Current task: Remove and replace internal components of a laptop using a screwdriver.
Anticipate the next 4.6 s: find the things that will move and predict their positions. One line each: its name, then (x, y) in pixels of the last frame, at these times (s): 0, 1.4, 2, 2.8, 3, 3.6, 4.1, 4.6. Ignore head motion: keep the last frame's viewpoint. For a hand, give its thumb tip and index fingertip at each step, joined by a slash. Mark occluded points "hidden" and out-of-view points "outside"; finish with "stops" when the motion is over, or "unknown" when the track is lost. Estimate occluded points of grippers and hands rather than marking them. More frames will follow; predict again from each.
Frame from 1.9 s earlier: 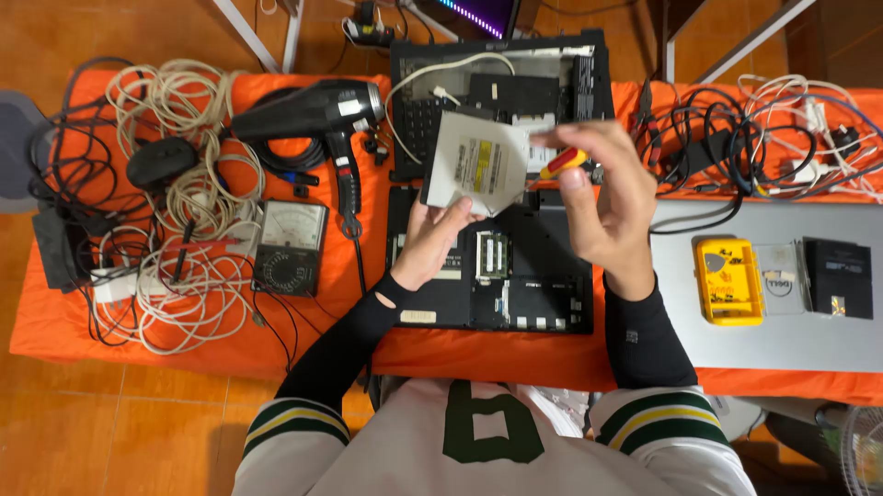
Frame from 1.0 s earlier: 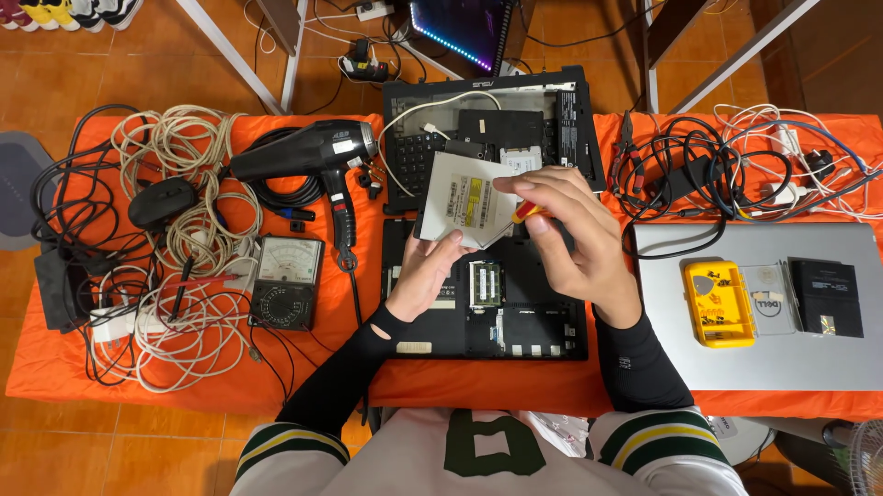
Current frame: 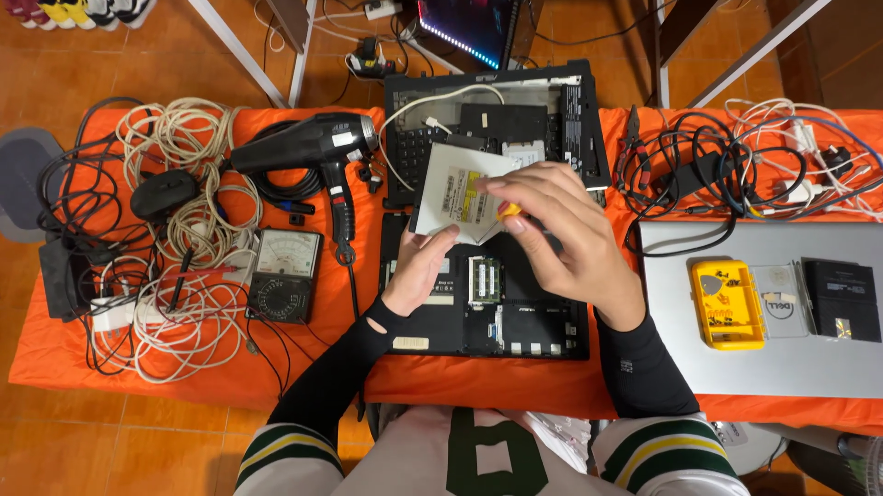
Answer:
right hand: (502, 220)/(495, 189) (513, 219)/(503, 188) (505, 217)/(503, 192) (512, 214)/(504, 199) (496, 224)/(505, 203) (497, 225)/(494, 197) (495, 229)/(491, 199) (499, 231)/(494, 205)

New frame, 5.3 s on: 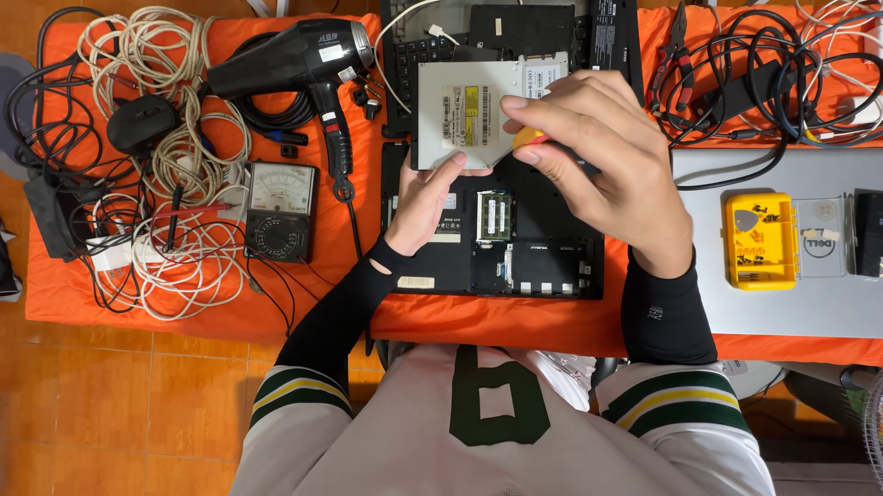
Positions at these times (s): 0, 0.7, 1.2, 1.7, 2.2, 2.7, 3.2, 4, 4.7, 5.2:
silver optical drive: (468, 114) (468, 115) (468, 116) (473, 116) (442, 102) (385, 150) (376, 179) (377, 202) (419, 248) (426, 231)
long screwdriver with yellow and red handle: (520, 142) (521, 140) (521, 139) (624, 92) (714, 160) (671, 202) (639, 232) stops
left hand: (461, 157)/(470, 139) (462, 157)/(469, 138) (462, 159)/(468, 140) (460, 164)/(463, 137) (402, 130)/(419, 99) (347, 179)/(359, 151) (344, 203)/(361, 176) (364, 235)/(364, 204) (386, 256)/(397, 237) (398, 248)/(396, 199)
right hand: (512, 153)/(512, 104) (504, 149)/(513, 101) (510, 144)/(518, 103) (624, 105)/(669, 75) (699, 182)/(726, 192) (659, 236)/(656, 234) (564, 248)/(583, 216) (587, 251)/(594, 226) (473, 246)/(471, 227) (477, 249)/(462, 246)

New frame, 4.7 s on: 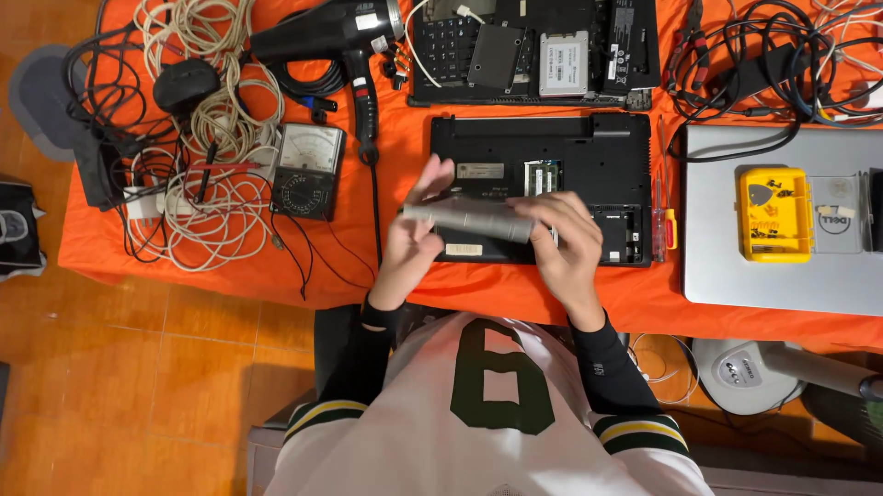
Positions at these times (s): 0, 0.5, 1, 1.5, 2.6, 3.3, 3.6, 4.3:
silver optical drive: (469, 219) (475, 204) (407, 191) (414, 193) (433, 201) (430, 203) (433, 204) hidden
black Samsung laptop: (541, 187) (541, 187) (560, 176) (568, 178) (567, 174) (550, 183) stops
left hand: (439, 225)/(446, 208) (445, 220)/(442, 171) (389, 204)/(364, 167) (401, 202)/(379, 160) (459, 261)/(402, 197) (475, 265)/(412, 195) (481, 267)/(415, 194) (484, 269)/(428, 208)
right hand: (523, 220)/(523, 200) (525, 224)/(513, 219) (648, 210)/(651, 193) (647, 216)/(652, 196) (649, 210)/(658, 188) (632, 213)/(641, 189) (633, 216)/(640, 193) (646, 221)/(651, 199)

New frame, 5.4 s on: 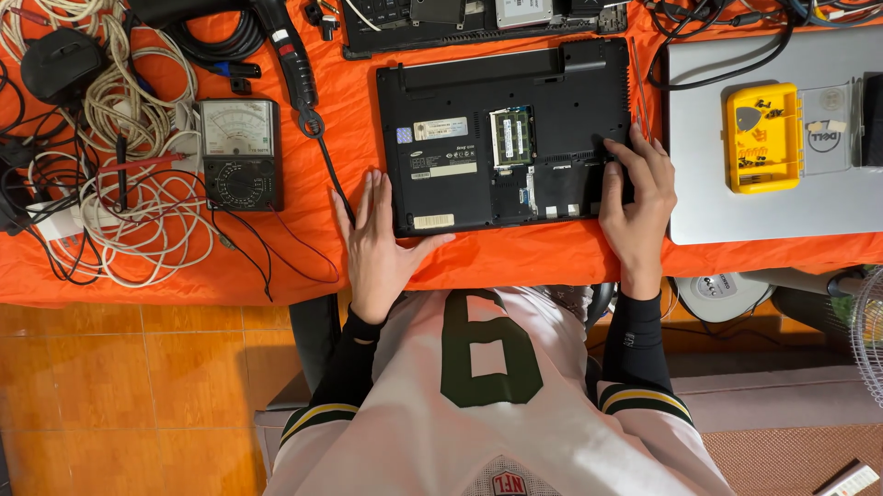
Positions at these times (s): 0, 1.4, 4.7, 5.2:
long screwdriver with yellow and red handle: hidden (661, 154) (806, 174) (862, 140)
right hand: (614, 167)/(612, 144) (650, 185)/(669, 173) (875, 169)/(866, 169) unknown

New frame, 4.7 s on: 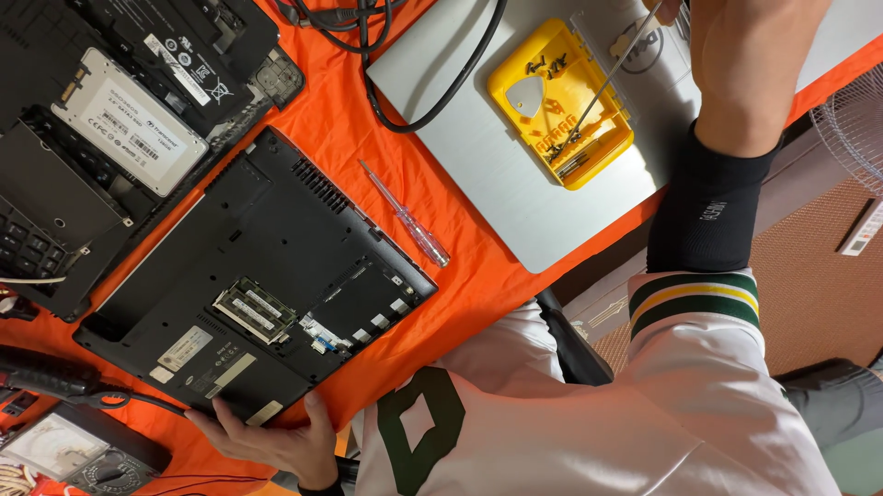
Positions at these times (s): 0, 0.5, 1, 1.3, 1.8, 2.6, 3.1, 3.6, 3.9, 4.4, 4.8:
long screwdriver with yellow and red handle: (632, 48) outside outside outside (389, 45) (321, 188) (301, 190) (290, 190) (287, 210) (275, 206) (268, 211)
left hand: (309, 384)/(214, 401) (309, 385)/(214, 401) (310, 374)/(205, 402) (309, 391)/(198, 424) (317, 376)/(195, 410) (313, 369)/(177, 402) (313, 367)/(174, 398) (308, 361)/(173, 397) stops

